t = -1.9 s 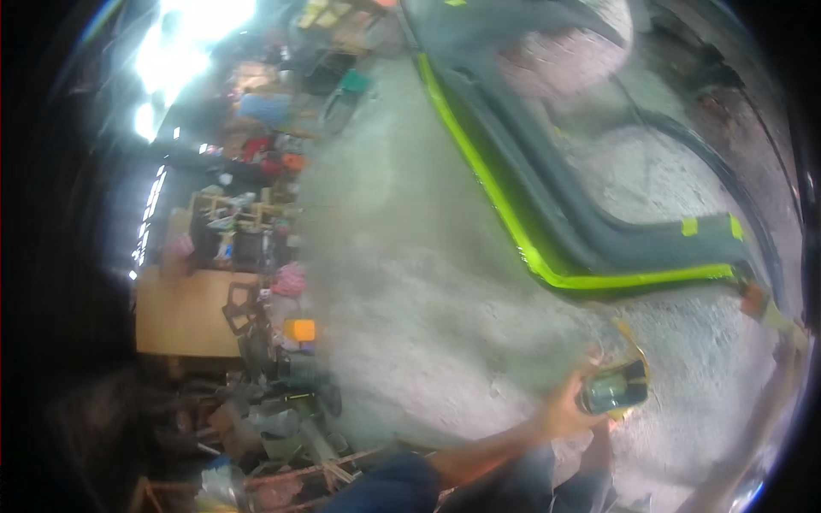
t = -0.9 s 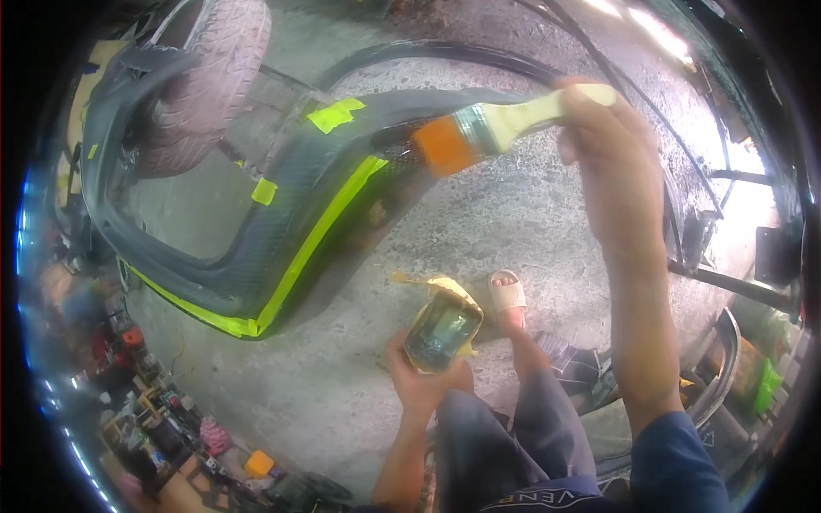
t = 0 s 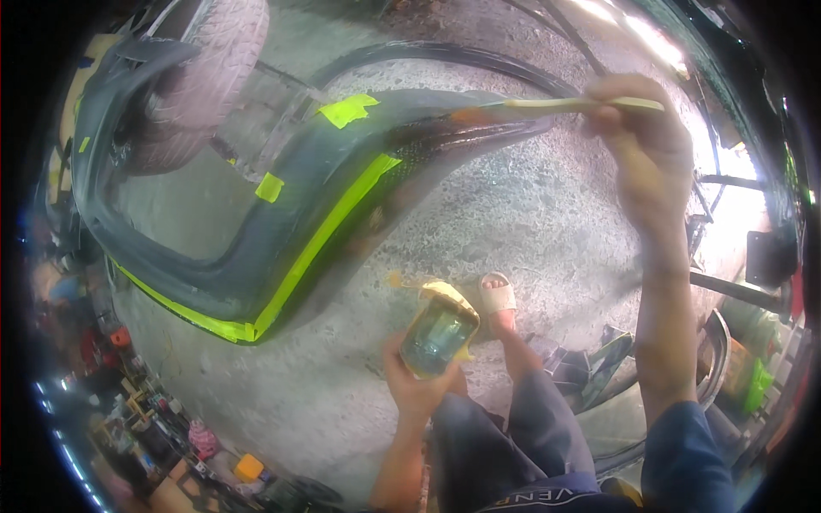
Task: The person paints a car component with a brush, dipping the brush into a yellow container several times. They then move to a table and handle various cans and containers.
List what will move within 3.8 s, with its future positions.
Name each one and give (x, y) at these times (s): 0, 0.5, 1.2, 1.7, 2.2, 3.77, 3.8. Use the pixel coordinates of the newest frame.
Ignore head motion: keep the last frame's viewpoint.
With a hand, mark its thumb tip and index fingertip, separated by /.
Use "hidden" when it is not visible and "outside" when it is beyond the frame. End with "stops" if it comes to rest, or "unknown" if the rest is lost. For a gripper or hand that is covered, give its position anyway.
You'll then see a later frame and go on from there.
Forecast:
paintbrush with orange bristles and pale handle: (541, 106) (569, 123) (595, 140) (498, 192) (600, 161) (518, 164) (513, 170)
yellow cut-open resin container: (439, 332) (435, 329) (422, 297) (439, 289) (459, 281) (444, 271) (448, 261)
left hand: (457, 360)/(410, 335) (452, 357)/(404, 330) (444, 325)/(396, 301) (458, 312)/(410, 286) (478, 310)/(429, 281) (477, 291)/(428, 280) (475, 295)/(426, 284)
right hand: (603, 113)/(587, 83) (600, 129)/(593, 121) (602, 142)/(602, 135) (503, 246)/(517, 213) (635, 175)/(630, 161) (531, 210)/(535, 171) (522, 226)/(527, 181)

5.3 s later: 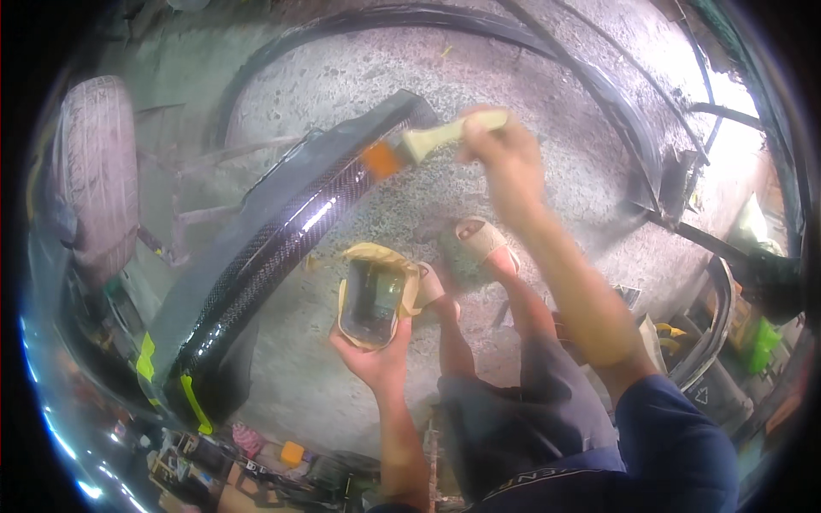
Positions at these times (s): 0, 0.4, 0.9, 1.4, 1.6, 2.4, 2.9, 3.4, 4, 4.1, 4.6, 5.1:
paintbrush with orange bristles and pale handle: (430, 141) (489, 90) (456, 137) (399, 223) (436, 153) (358, 261) (495, 109) (482, 112) (481, 184) (485, 167) (450, 88) (435, 44)
yellow cut-open resin container: (376, 299) (377, 297) (378, 292) (380, 295) (378, 296) (365, 318) (393, 299) (416, 265) (462, 189) (461, 176) (423, 133) (419, 118)
left hand: (405, 316)/(349, 310) (405, 315)/(354, 309) (408, 312)/(353, 303) (407, 313)/(353, 307) (407, 314)/(351, 307) (398, 328)/(349, 317) (419, 322)/(365, 305) (443, 291)/(388, 276) (478, 214)/(438, 193) (475, 200)/(435, 181) (440, 156)/(397, 136) (434, 142)/(390, 122)
right hand: (468, 128)/(458, 122) (518, 83)/(512, 80) (459, 166)/(465, 164) (432, 241)/(441, 226) (476, 136)/(471, 134) (381, 311)/(379, 304) (521, 105)/(517, 107) (516, 105)/(507, 104) (495, 187)/(498, 183) (496, 163)/(496, 161) (482, 60)/(477, 69) (459, 9)/(457, 12)

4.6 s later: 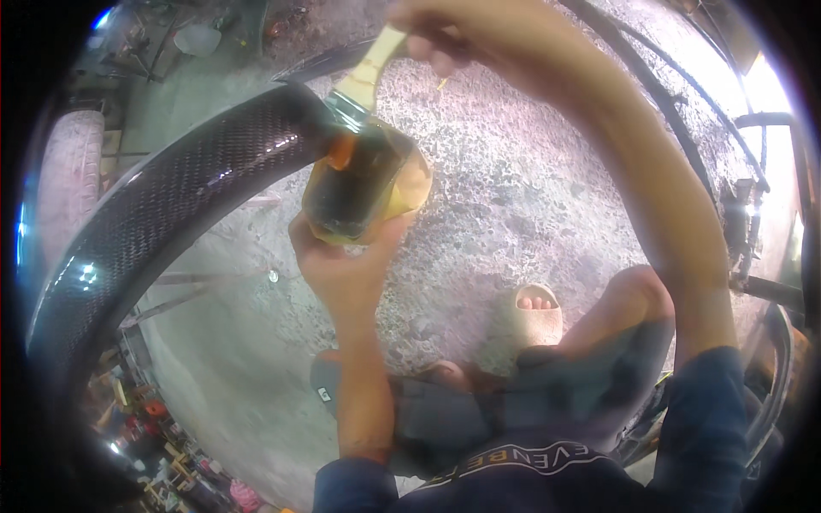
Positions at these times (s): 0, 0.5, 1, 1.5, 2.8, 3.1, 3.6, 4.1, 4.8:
paintbrush with orange bristles and pale handle: (363, 81) (337, 22) (351, 53) (343, 59) (372, 50) (382, 100) (378, 61) (418, 160) hidden
yellow cut-open resin container: (364, 183) (348, 156) (334, 174) (330, 194) (333, 174) (344, 192) (342, 173) (409, 183) (271, 286)
left hand: (396, 221)/(324, 192) (377, 196)/(305, 168) (364, 209)/(298, 178) (358, 229)/(296, 195) (349, 212)/(284, 183) (378, 209)/(311, 187) (382, 206)/(310, 189) (433, 227)/(365, 197) (316, 336)/(251, 296)
right hand: (409, 15)/(408, 36) outside (379, 7)/(378, 16) (341, 87)/(338, 95) (424, 17)/(405, 10) (464, 60)/(453, 52) (447, 34)/(437, 29) (438, 156)/(440, 144) unknown

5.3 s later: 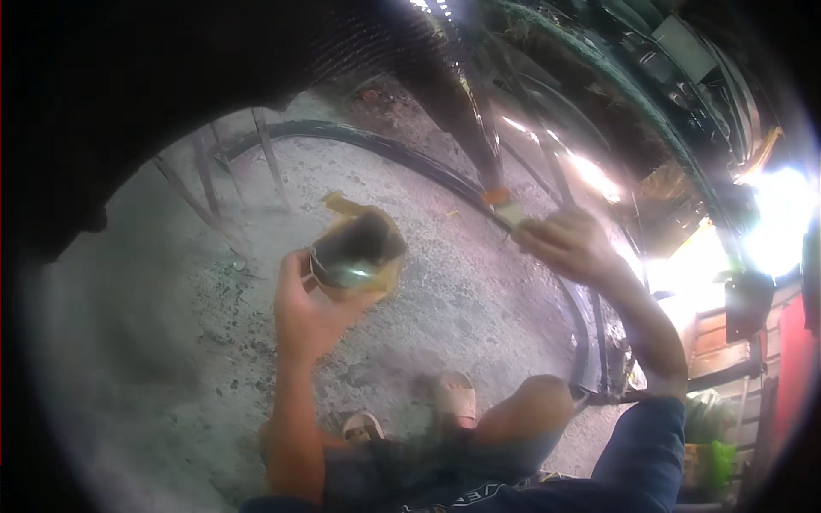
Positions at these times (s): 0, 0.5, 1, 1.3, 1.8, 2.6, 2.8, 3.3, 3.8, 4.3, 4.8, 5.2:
paintbrush with orange bristles and pale handle: (512, 217) (445, 25) (504, 209) (503, 222) (499, 202) (496, 195) (490, 182) (439, 25) (462, 150) (526, 212) (520, 155) (516, 9)
yellow cut-open resin container: (358, 254) (374, 257) (363, 272) (361, 274) (362, 272) (367, 258) (368, 252) (374, 247) (352, 261) (342, 253) (334, 260) (347, 258)
left hand: (371, 292)/(324, 253) (382, 297)/(340, 256) (369, 313)/(327, 272) (369, 317)/(326, 274) (373, 310)/(328, 266) (382, 297)/(335, 255) (378, 293)/(333, 250) (381, 288)/(339, 248) (364, 300)/(321, 261) (350, 298)/(307, 253) (345, 294)/(306, 251) (354, 292)/(319, 250)
right hand: (527, 238)/(518, 230) (511, 105)/(484, 75) (499, 234)/(495, 223) (509, 255)/(505, 246) (515, 209)/(512, 197) (510, 203)/(505, 193) (510, 192)/(505, 179) (472, 51)/(458, 31) (492, 200)/(473, 196) (547, 230)/(542, 218) (537, 143)/(531, 129) (556, 32)/(552, 24)

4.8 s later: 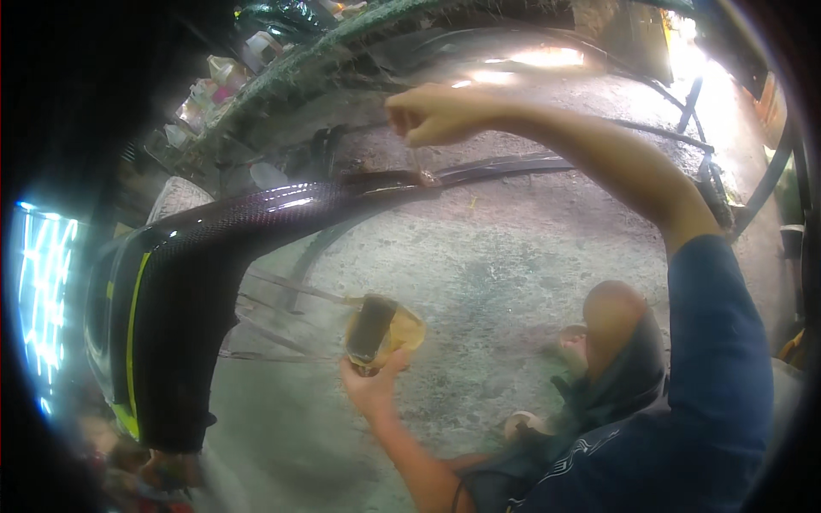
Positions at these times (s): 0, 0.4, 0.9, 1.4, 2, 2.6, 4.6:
paintbrush with orange bristles and pale handle: (417, 156) (250, 153) (447, 165) (418, 160) (135, 250) (214, 182) (333, 257)
yellow cut-open resin container: (382, 333) (390, 325) (385, 333) (389, 321) (395, 314) (393, 317) (361, 308)
left hand: (403, 351)/(363, 340) (408, 345)/(371, 334) (401, 352)/(362, 341) (409, 340)/(372, 332) (416, 334)/(383, 322) (413, 339)/(382, 327) (394, 328)/(333, 321)
right hand: (414, 138)/(405, 130) (279, 122)/(277, 114) (467, 152)/(467, 144) (418, 144)/(419, 131) (115, 237)/(113, 223) (248, 147)/(249, 116) (363, 247)/(355, 241)

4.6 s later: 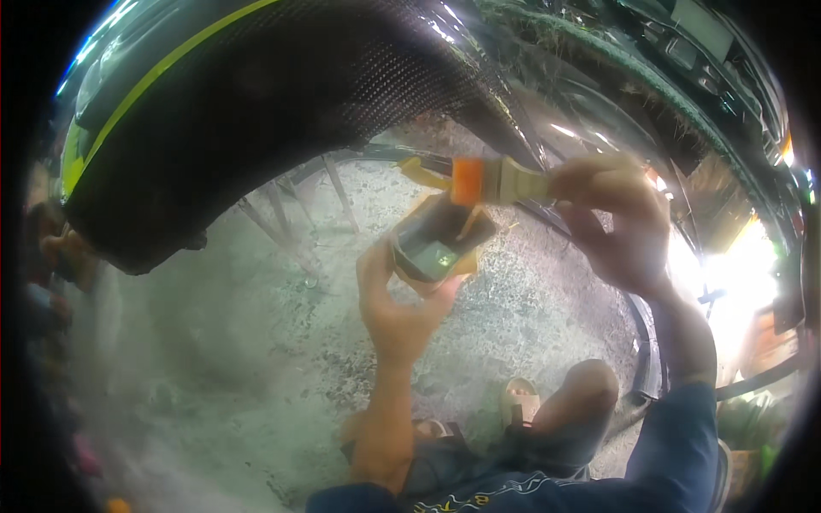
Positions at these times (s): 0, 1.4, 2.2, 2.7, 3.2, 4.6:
paintbrush with orange bristles and pale handle: (523, 185) (556, 235) (239, 47) (566, 167) hidden (549, 148)
yellow cut-open resin container: (440, 240) (416, 250) (392, 265) (391, 263) (406, 258) (311, 309)
left hand: (452, 281)/(401, 231) (424, 284)/(382, 244) (432, 286)/(386, 239) (403, 292)/(361, 249) (419, 288)/(378, 244) (318, 337)/(291, 295)
right hand: (557, 202)/(573, 196) (572, 269)/(573, 268) outside (591, 201)/(596, 212) (194, 5)/(127, 22) (588, 175)/(609, 195)

